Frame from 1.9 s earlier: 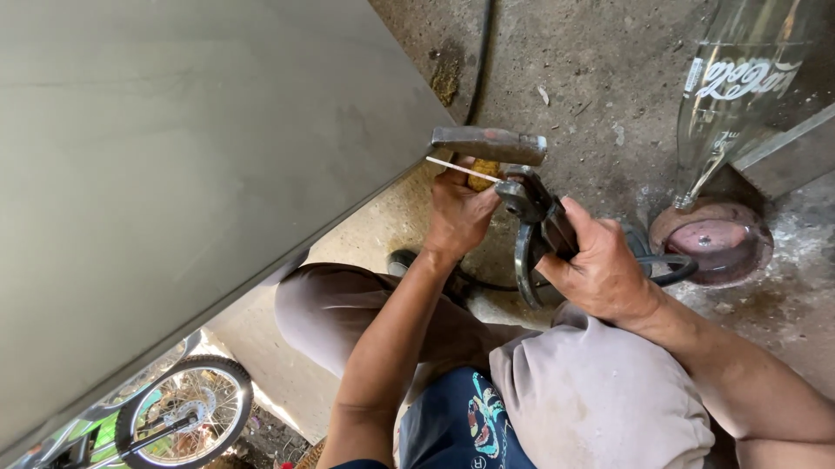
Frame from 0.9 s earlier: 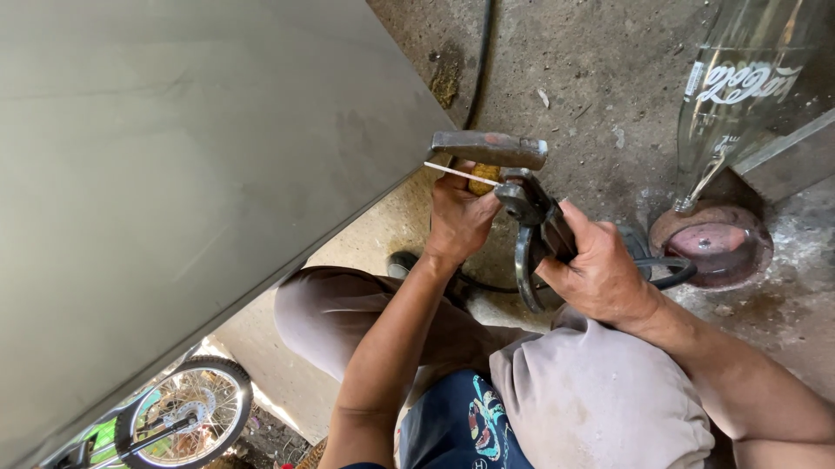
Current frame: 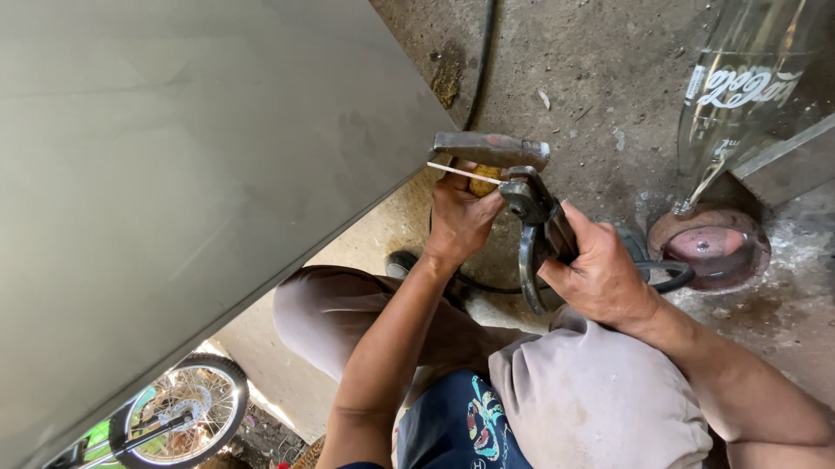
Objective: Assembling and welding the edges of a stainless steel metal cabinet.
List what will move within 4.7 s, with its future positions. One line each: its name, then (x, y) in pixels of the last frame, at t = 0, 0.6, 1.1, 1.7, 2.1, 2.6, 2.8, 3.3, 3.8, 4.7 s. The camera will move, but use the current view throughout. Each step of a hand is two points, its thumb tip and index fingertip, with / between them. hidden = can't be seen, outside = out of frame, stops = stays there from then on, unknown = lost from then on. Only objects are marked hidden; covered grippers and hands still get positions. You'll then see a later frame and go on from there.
hammer with yellow handle: (485, 175) (485, 168) (485, 175) (487, 177) (487, 176) (486, 174) (487, 177) (486, 174) (493, 170) (571, 204)
black welding electrode holder with rod: (541, 221) (542, 220) (547, 222) (540, 224) (540, 223) (540, 223) (550, 226) (611, 179) outside (627, 47)
left hand: (515, 184)/(508, 157) (509, 186)/(513, 168) (505, 187)/(505, 167) (517, 187)/(507, 156) (518, 185)/(509, 156) (500, 197)/(502, 186) (515, 186)/(518, 167) (509, 183)/(503, 151) (524, 176)/(515, 166) (470, 289)/(453, 277)
right hand: (536, 253)/(545, 235) (544, 260)/(544, 228) (542, 250)/(544, 227) (537, 253)/(546, 232) (541, 255)/(549, 234) (542, 258)/(542, 223) (539, 251)/(537, 219) (580, 215)/(595, 195) (618, 36)/outside (547, 240)/(543, 216)

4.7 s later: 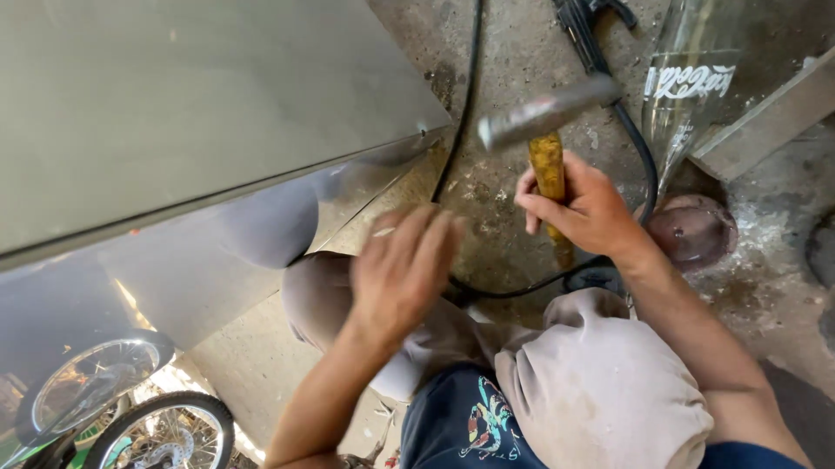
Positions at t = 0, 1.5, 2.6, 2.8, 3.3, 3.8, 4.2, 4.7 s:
hammer with yellow handle: (548, 163) (511, 146) (521, 139) (505, 152) (505, 162) (512, 185) (486, 158) (477, 157)
left hand: (460, 225)/(446, 213) (383, 139)/(377, 125) (392, 140)/(374, 125) (375, 159)/(364, 137) (361, 153)/(349, 126) (348, 169)/(368, 120) (321, 210)/(368, 158) (364, 168)/(337, 134)
right hand: (528, 196)/(525, 177) (499, 155)/(513, 175) (501, 156)/(519, 180) (492, 162)/(507, 184) (490, 172)/(508, 175) (480, 154)/(509, 161) (460, 130)/(496, 142) (455, 126)/(487, 143)

